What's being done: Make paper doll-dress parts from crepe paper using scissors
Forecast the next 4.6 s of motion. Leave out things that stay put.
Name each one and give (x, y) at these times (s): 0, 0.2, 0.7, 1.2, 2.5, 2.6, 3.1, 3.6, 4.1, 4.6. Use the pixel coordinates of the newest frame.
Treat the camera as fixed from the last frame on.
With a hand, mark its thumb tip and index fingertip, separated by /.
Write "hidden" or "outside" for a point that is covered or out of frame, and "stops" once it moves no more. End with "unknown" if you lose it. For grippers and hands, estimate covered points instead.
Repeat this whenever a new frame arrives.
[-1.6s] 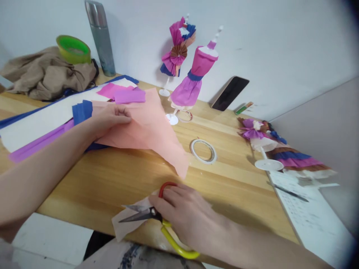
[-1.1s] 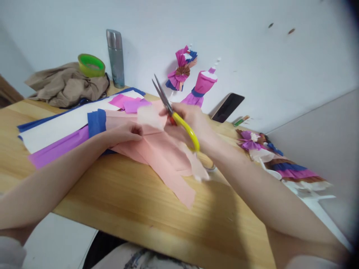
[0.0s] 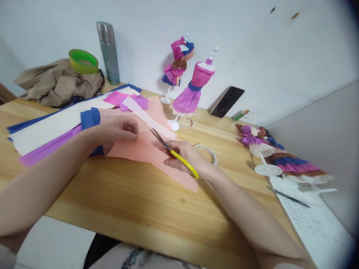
scissors with red and yellow handles: (171, 150) (177, 148) (179, 148) (184, 144) (179, 149) (179, 149) (167, 162) (180, 173) (184, 179) (199, 178)
peach crepe paper sheet: (147, 144) (146, 141) (147, 141) (144, 138) (142, 136) (143, 135) (140, 144) (136, 144) (138, 143) (139, 142)
left hand: (136, 139)/(132, 138) (134, 135)/(131, 134) (135, 139)/(132, 140) (132, 129)/(131, 128) unknown
right hand: (166, 163)/(164, 156) (169, 159)/(166, 150) (173, 159)/(168, 150) (176, 155)/(171, 146) (173, 159)/(168, 151) (172, 159)/(167, 150) (157, 177)/(151, 161) (180, 175)/(176, 185) (185, 190)/(181, 190) (205, 188)/(198, 192)

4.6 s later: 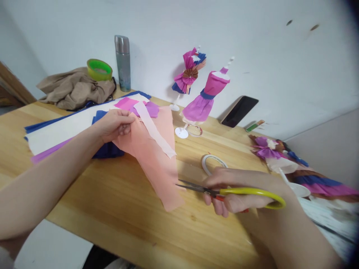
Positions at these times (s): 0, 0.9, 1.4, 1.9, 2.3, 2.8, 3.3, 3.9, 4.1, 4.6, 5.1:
scissors with red and yellow handles: (214, 193) (218, 193) (205, 188) (191, 183) (183, 176) (181, 173) (179, 170) (175, 175) (174, 179) (172, 181) (173, 184)
peach crepe paper sheet: (148, 148) (148, 148) (148, 148) (148, 147) (147, 147) (146, 145) (145, 142) (144, 159) (143, 161) stops
left hand: (136, 120)/(129, 126) (137, 120)/(130, 125) (137, 122)/(130, 126) (136, 121)/(131, 126) (136, 120)/(130, 126) (134, 119)/(128, 124) (128, 110)/(126, 93) (154, 157)/(154, 156) (153, 161)/(145, 162) (151, 166)/(139, 166) (150, 168)/(139, 168)
right hand: (223, 206)/(213, 210) (221, 206)/(226, 215) unknown

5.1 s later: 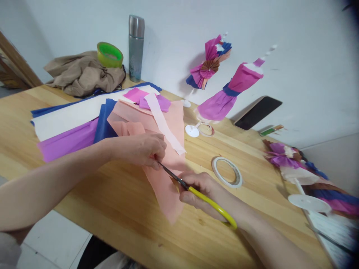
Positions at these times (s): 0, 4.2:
scissors with red and yellow handles: (186, 186) (216, 188)
peach crepe paper sheet: (154, 160) (184, 132)
left hand: (160, 166)/(149, 166) (203, 113)/(199, 112)
right hand: (175, 194)/(190, 201) (227, 193)/(199, 192)

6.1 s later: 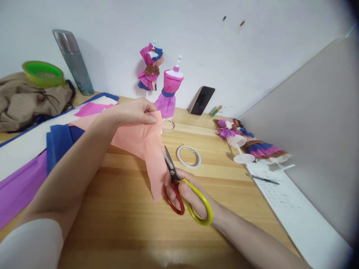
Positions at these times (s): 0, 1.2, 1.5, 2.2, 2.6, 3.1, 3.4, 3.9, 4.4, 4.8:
scissors with red and yellow handles: (175, 178) (178, 174) (177, 173) (176, 168) (175, 166) (178, 162) (177, 165) stops
right hand: (179, 184)/(168, 188) (177, 176)/(172, 184) (180, 178)/(172, 186) (180, 172)/(168, 178) (179, 168)/(166, 175) (181, 161)/(170, 173) (188, 165)/(169, 175) (185, 163)/(169, 174) stops

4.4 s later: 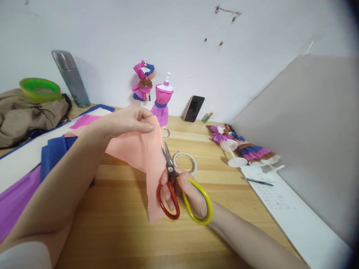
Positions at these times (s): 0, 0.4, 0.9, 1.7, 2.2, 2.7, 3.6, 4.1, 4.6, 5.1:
scissors with red and yellow handles: (172, 174) (172, 174) (174, 173) (174, 171) (177, 170) (175, 170) (174, 167) stops
peach crepe paper sheet: (142, 150) (143, 152) (143, 151) (145, 152) (147, 150) (147, 152) (147, 153) (147, 153) (147, 154) (148, 156)
left hand: (153, 133)/(149, 134) (152, 135)/(148, 136) (154, 134)/(149, 135) (159, 135)/(153, 138) (160, 133)/(153, 136) (160, 134)/(158, 139) (160, 138)/(162, 140) (160, 139)/(161, 140) (159, 139)/(161, 142) (159, 143)/(160, 144)
right hand: (180, 174)/(164, 184) (179, 173)/(165, 184) (184, 174)/(165, 184) (182, 171)/(166, 181) (183, 171)/(170, 180) (183, 174)/(168, 180) (185, 168)/(166, 176) (181, 166)/(167, 177) (183, 170)/(167, 176) (180, 168)/(170, 175)

